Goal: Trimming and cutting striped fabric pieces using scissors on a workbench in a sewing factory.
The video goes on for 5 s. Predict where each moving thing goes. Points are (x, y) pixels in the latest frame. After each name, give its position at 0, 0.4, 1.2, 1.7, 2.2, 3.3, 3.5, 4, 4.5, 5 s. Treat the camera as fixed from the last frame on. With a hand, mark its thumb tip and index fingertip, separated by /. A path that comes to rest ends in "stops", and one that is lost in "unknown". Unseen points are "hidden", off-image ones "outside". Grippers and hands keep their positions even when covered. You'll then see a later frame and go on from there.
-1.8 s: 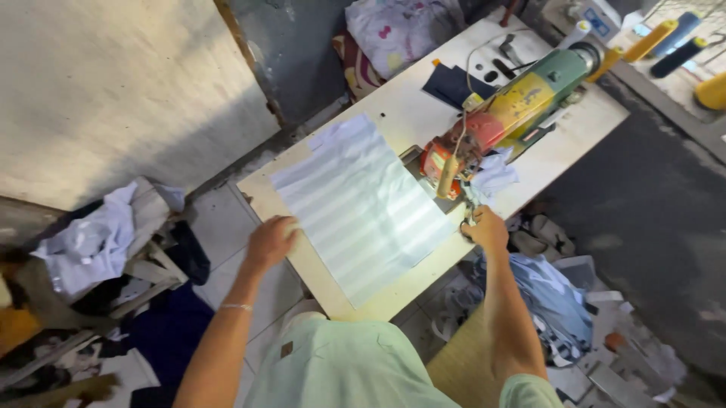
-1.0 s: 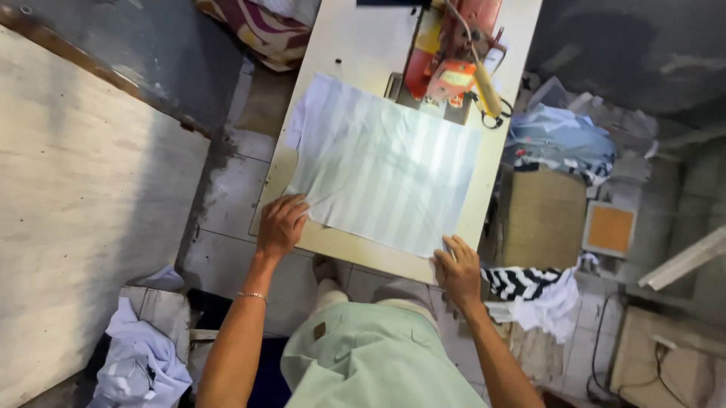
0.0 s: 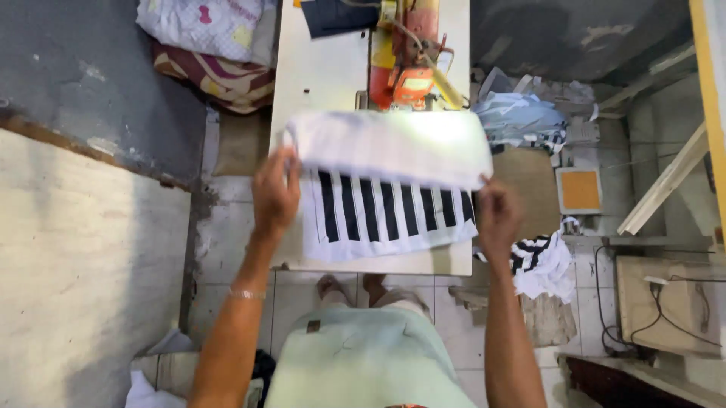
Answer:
black-and-white striped fabric: (390, 181) (392, 170) (364, 190) (360, 193) (363, 197) (372, 195) (369, 198) stops
left hand: (301, 162)/(302, 158) (339, 217)/(336, 206) (297, 273)/(292, 245) (309, 256)/(296, 236) (335, 275)/(327, 251) (289, 218)/(278, 215) (286, 242)/(276, 240) (284, 251)/(275, 248) (285, 267)/(277, 260) (287, 268)/(279, 261)
right hand: (481, 190)/(482, 194) (448, 206)/(451, 208) (430, 261)/(444, 238) (437, 278)/(444, 274) (442, 283)/(446, 279) (452, 241)/(456, 241) (448, 260)/(456, 256) (450, 261)/(458, 255) (449, 267)/(457, 260) (452, 267)/(458, 261)

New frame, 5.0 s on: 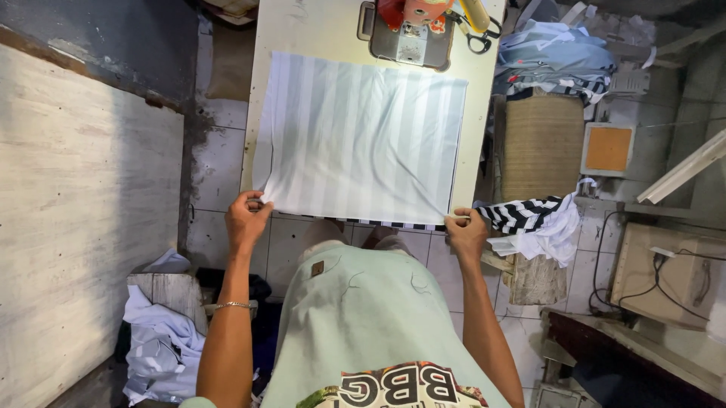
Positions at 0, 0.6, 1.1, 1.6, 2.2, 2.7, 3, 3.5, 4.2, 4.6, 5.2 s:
black-and-white striped fabric: (363, 141) (363, 140) (357, 136) (348, 127) (347, 126) (351, 126) (356, 124) (352, 121) (352, 119) (353, 120) (354, 125)
left hand: (269, 206)/(261, 197) (307, 175)/(292, 146) (323, 137)/(318, 85) (320, 123)/(323, 63) (317, 175)/(304, 142) (257, 177)/(237, 167) (261, 178)/(244, 168) (259, 184)/(241, 169) (259, 183)/(241, 167) (258, 176)/(241, 168) (266, 184)/(235, 169)
right hand: (445, 221)/(453, 214) (428, 209)/(440, 192) (398, 155)/(409, 126) (446, 151)/(462, 122) (425, 200)/(448, 184) (429, 200)/(436, 202) (431, 201)/(440, 204) (434, 200)/(439, 206) (436, 202)/(440, 208) (430, 207)/(448, 202) (425, 193)/(430, 169)

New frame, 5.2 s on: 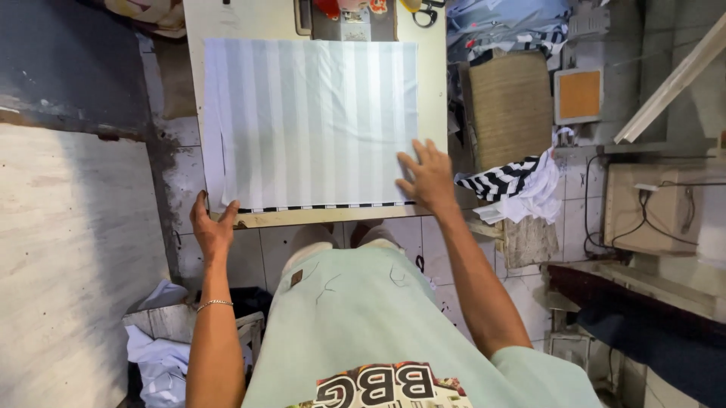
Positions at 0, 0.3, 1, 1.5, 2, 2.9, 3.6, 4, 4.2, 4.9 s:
black-handled scissors: (424, 11) (424, 11) (424, 11) (424, 11) (424, 11) (424, 11) (424, 11) (424, 11) (424, 11) (412, 2)
left hand: (237, 202)/(202, 192) (240, 202)/(200, 186) (232, 205)/(195, 191) (227, 199)/(198, 189) (232, 192)/(205, 188) (276, 168)/(254, 137) (275, 107)/(251, 69) (276, 94)/(256, 56) (275, 91)/(254, 55) (298, 157)/(275, 118)
right hand: (399, 179)/(399, 154) (397, 163)/(395, 129) (395, 179)/(394, 138) (394, 179)/(393, 139) (393, 182)/(393, 139) (392, 199)/(401, 169) (392, 131)/(401, 106) (381, 121)/(383, 61) (381, 120)/(384, 58) (419, 21)/(413, 6)

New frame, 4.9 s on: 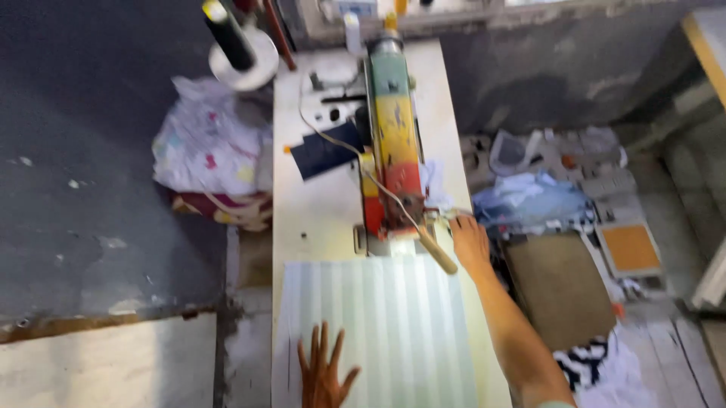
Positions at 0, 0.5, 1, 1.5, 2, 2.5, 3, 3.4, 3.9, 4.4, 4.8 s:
black-handled scissors: (450, 218) (456, 258) (506, 379) outside outside outside outside outside outside outside (480, 392)
left hand: (360, 364)/(340, 329) (365, 381)/(346, 346) (371, 395)/(358, 359) outside/(422, 389) (367, 397)/(350, 374) (356, 400)/(338, 377) (353, 402)/(334, 379) (329, 405)/(309, 385) outside/(276, 399) (313, 379)/(301, 356) (305, 357)/(307, 338)
right hand: (458, 231)/(451, 220) (461, 272)/(469, 260) (488, 388)/(498, 373) outside outside outside outside outside outside outside outside

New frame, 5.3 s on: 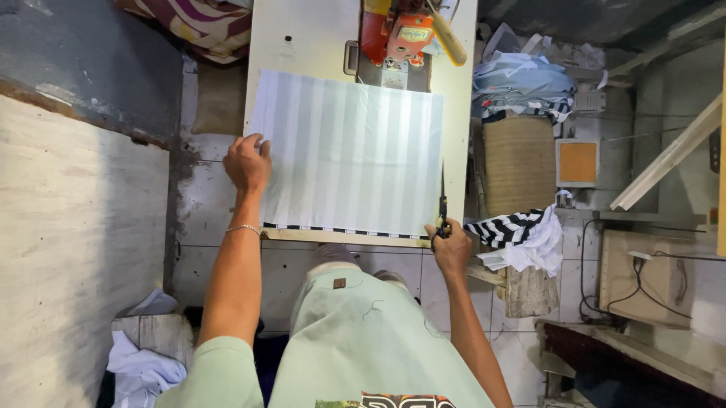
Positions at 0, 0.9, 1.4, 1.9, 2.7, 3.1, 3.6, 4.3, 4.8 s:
black-handled scissors: (442, 210) (443, 229) (449, 286) (435, 279) (423, 271) (451, 274) (448, 276) (443, 269) (452, 278)
left hand: (268, 146)/(262, 141) (328, 184)/(325, 158) (391, 230)/(392, 224) (393, 222)/(389, 225) (394, 210)/(392, 212) (398, 228)/(392, 223) (412, 216)/(407, 214) (370, 211)/(367, 203) (413, 226)/(409, 223)
right hand: (426, 227)/(443, 221) (423, 245)/(444, 240) (432, 297)/(448, 292) (420, 302)/(436, 288) (414, 299)/(427, 284) (435, 277)/(446, 274) (430, 287)/(443, 283) (429, 282)/(442, 277) (436, 287)/(448, 285)

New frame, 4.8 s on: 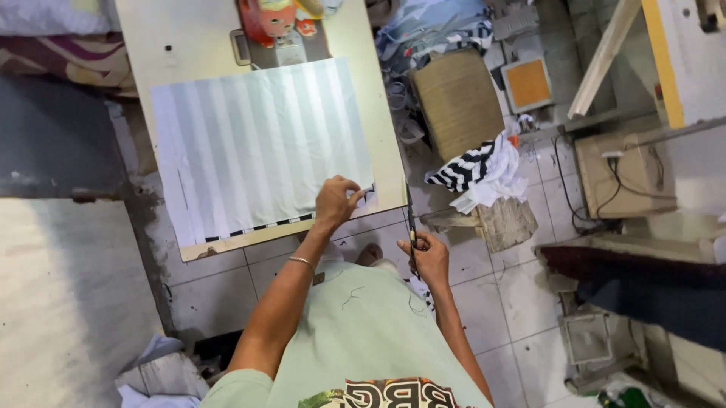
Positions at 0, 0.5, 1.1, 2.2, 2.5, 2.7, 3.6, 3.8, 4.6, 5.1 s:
black-handled scissors: (412, 231) (400, 198) (374, 174) (374, 176) (374, 174) (374, 172) (376, 175) (375, 175) (444, 247) (440, 270)
left hand: (363, 193)/(359, 192) (330, 183)/(335, 184) (333, 185)/(339, 185) (310, 191)/(315, 189) (320, 188)/(325, 183) (361, 202)/(356, 200) (245, 190)/(219, 168) (249, 184)/(222, 162) (343, 192)/(338, 166) (367, 188)/(363, 190)
right hand: (397, 245)/(412, 239) (388, 218)/(400, 211) (371, 196)/(381, 187) (375, 197)/(381, 188) (377, 196)/(379, 187) (372, 192)/(379, 183) (367, 187)/(379, 186) (366, 188)/(378, 187) (430, 251)/(439, 258) (427, 274)/(433, 279)

